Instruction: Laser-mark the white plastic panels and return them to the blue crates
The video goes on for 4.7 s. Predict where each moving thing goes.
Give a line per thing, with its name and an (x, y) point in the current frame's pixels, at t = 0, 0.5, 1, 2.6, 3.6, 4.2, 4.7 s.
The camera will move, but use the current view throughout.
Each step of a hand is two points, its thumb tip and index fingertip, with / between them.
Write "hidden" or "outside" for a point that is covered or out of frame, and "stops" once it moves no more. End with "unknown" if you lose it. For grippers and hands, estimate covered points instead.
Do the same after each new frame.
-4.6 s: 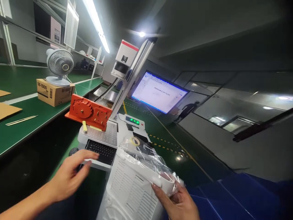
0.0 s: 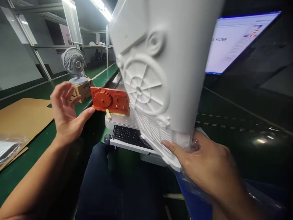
white plastic vented panel: (149, 95) (112, 120) (109, 123) (112, 100) stops
clear plastic bag: (233, 196) (194, 150) (155, 134) (148, 121) (152, 120) (159, 128) (163, 159)
left hand: (96, 112)/(69, 84) (93, 123)/(81, 112) (82, 125)/(75, 119) (96, 100)/(90, 97) (103, 91)/(104, 89) (102, 97)/(100, 92) (102, 145)/(103, 142)
right hand: (165, 139)/(171, 136) (162, 135)/(164, 121) (142, 129)/(149, 130) (136, 104)/(140, 105) (136, 103)/(139, 103) (137, 107)/(141, 107) (156, 148)/(157, 153)

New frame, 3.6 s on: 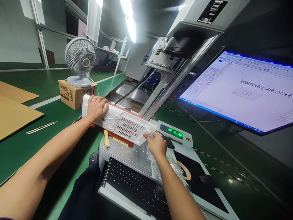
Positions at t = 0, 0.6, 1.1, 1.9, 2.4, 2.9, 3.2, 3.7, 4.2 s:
clear plastic bag: (167, 170) (180, 194) outside outside outside outside outside outside outside
left hand: (108, 105)/(108, 102) (104, 114)/(102, 105) (83, 182)/(85, 174) (86, 182)/(84, 180) (88, 181)/(85, 180) (87, 181)/(85, 179) (87, 182)/(85, 179) stops
right hand: (146, 133)/(148, 134) (149, 142)/(153, 143) outside (163, 204)/(159, 198) (160, 202)/(157, 196) (163, 204)/(159, 205) (162, 205)/(159, 206) (159, 202)/(157, 203) (160, 203)/(157, 204)

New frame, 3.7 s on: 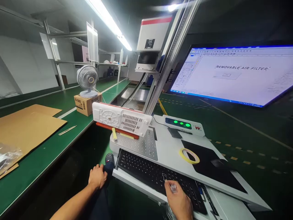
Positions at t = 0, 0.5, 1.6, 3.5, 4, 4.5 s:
clear plastic bag: (171, 211) (169, 210) (173, 215) (137, 219) outside (140, 209)
left hand: (104, 172)/(103, 170) (104, 172)/(103, 170) (108, 185)/(108, 182) (113, 191)/(113, 205) (134, 219)/outside (101, 207)/(108, 201)
right hand: (166, 181)/(166, 184) (166, 181)/(166, 185) (169, 187)/(169, 189) unknown

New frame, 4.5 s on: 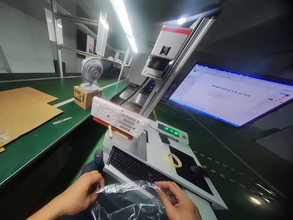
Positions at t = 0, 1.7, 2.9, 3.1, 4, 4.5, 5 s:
white plastic vented panel: (119, 117) (120, 119) (115, 176) (115, 178) (115, 181) stops
clear plastic bag: (130, 202) (130, 161) outside outside outside outside outside
left hand: (93, 197)/(101, 193) (101, 111)/(95, 107) (57, 150)/(53, 133) (55, 152)/(51, 135) (59, 150)/(55, 135) stops

